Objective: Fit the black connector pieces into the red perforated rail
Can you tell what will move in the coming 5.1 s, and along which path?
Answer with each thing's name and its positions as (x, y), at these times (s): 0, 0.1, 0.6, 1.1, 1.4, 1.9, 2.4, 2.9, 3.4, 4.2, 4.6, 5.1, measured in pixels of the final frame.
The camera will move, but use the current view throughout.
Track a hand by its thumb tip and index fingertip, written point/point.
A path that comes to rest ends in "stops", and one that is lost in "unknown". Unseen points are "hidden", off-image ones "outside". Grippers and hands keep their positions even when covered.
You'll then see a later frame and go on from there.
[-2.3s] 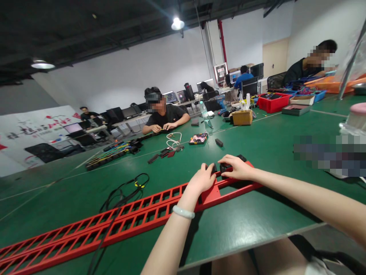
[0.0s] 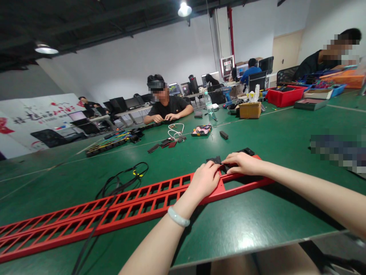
black connector piece: hidden hidden hidden hidden hidden hidden (220, 161) (221, 160) (233, 163) (230, 166) stops
left hand: (219, 172)/(222, 167) (219, 172)/(223, 167) (219, 171)/(223, 167) (219, 171)/(222, 166) (219, 171)/(222, 167) (219, 171)/(222, 167) (218, 172)/(221, 168) (218, 173)/(221, 169) (218, 172)/(221, 168) (225, 178)/(231, 170) stops
right hand: (228, 173)/(220, 165) (228, 173)/(221, 165) (228, 173)/(221, 167) (229, 175)/(222, 164) (229, 173)/(222, 167) (229, 173)/(223, 170) (222, 164)/(217, 156) (223, 163)/(220, 157) (237, 171)/(229, 159) (235, 171)/(226, 162) stops

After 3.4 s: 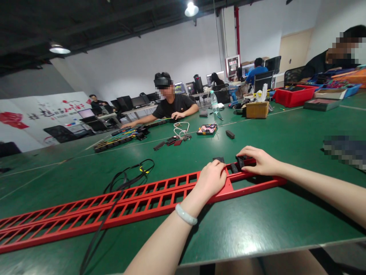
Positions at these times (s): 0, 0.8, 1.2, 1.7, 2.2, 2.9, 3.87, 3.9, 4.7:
left hand: (225, 171)/(227, 167) (232, 176)/(238, 169) stops

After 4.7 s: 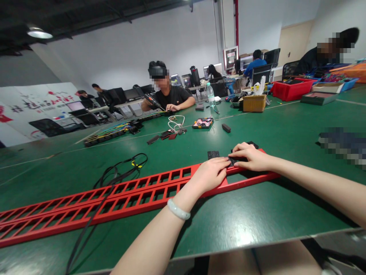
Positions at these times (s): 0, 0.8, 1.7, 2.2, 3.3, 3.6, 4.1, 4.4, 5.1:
black connector piece: (217, 154) (217, 154) (218, 155) (236, 156) stops
left hand: (227, 169)/(233, 163) (229, 175)/(235, 169) (229, 176)/(233, 172) (235, 178)/(239, 167) stops
right hand: (236, 165)/(228, 158) (229, 156)/(226, 150) (219, 157)/(216, 150) (241, 161)/(234, 149) (240, 164)/(231, 154) stops

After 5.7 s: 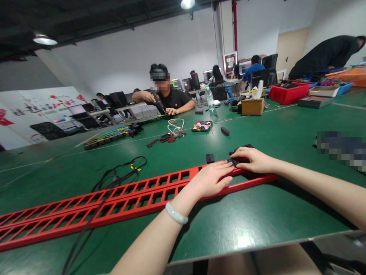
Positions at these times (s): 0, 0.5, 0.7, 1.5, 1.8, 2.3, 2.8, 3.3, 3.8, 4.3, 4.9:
black connector piece: (212, 158) (212, 158) (212, 158) (212, 158) (212, 158) (212, 158) (212, 158) (215, 160) (219, 158) (218, 158) (238, 154)
right hand: (238, 166)/(230, 158) (239, 166)/(231, 160) (239, 166)/(231, 160) (238, 164)/(230, 161) (238, 165)/(230, 162) (236, 163)/(228, 157) (211, 164)/(204, 161) (218, 162)/(212, 161) (222, 161)/(216, 160) (216, 158)/(209, 152) (241, 161)/(238, 149)

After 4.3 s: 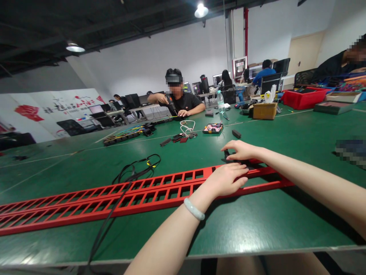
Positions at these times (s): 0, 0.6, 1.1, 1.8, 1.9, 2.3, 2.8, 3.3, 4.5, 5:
black connector piece: (230, 158) (252, 155) (252, 158) (252, 159) (252, 159) stops
right hand: (228, 158)/(222, 152) (254, 161)/(251, 150) (256, 166)/(247, 154) (256, 166)/(248, 155) (256, 166)/(248, 156) (256, 167)/(247, 157) (256, 167)/(247, 157) stops

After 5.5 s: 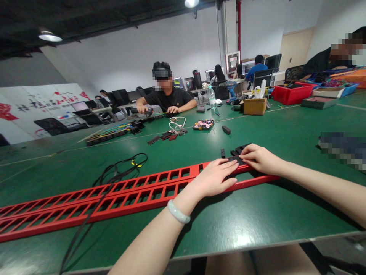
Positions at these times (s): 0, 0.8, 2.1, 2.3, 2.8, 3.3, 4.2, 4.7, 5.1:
right hand: (244, 161)/(239, 163) (245, 163)/(240, 165) (246, 158)/(238, 149) (248, 160)/(240, 146) (248, 163)/(239, 149) (248, 163)/(239, 151) (248, 162)/(239, 153) stops

